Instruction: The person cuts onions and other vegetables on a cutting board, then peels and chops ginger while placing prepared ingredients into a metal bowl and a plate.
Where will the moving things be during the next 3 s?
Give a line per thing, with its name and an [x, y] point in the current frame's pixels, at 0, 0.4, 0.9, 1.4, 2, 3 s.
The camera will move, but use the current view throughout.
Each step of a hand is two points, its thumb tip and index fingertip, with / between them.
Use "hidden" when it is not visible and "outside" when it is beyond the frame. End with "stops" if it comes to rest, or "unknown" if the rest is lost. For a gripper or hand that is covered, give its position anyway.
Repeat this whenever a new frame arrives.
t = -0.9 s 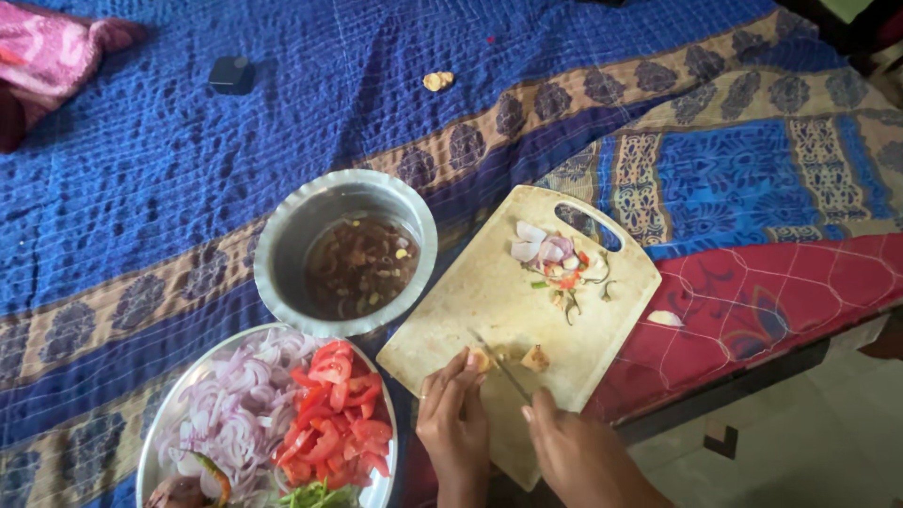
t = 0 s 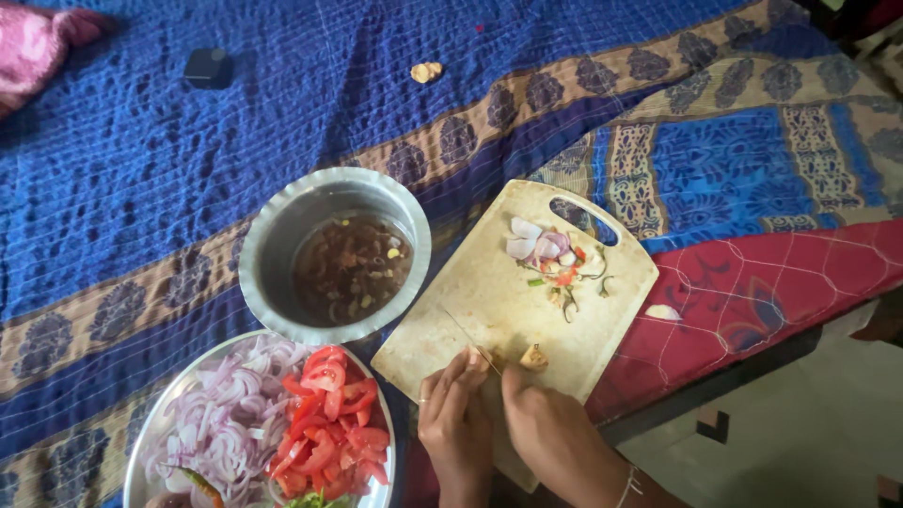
small kitchen knife: [481, 353] [508, 379] [497, 376] [512, 387] [482, 365] [497, 380]
left hand: [474, 378]/[477, 363] [473, 380]/[470, 374] [471, 376]/[473, 376] [465, 376]/[467, 375] [470, 379]/[472, 371] [473, 389]/[476, 386]
right hand: [518, 402]/[522, 387] [535, 426]/[549, 422] [518, 423]/[535, 419] [535, 437]/[546, 430] [513, 412]/[516, 399] [522, 432]/[531, 412]

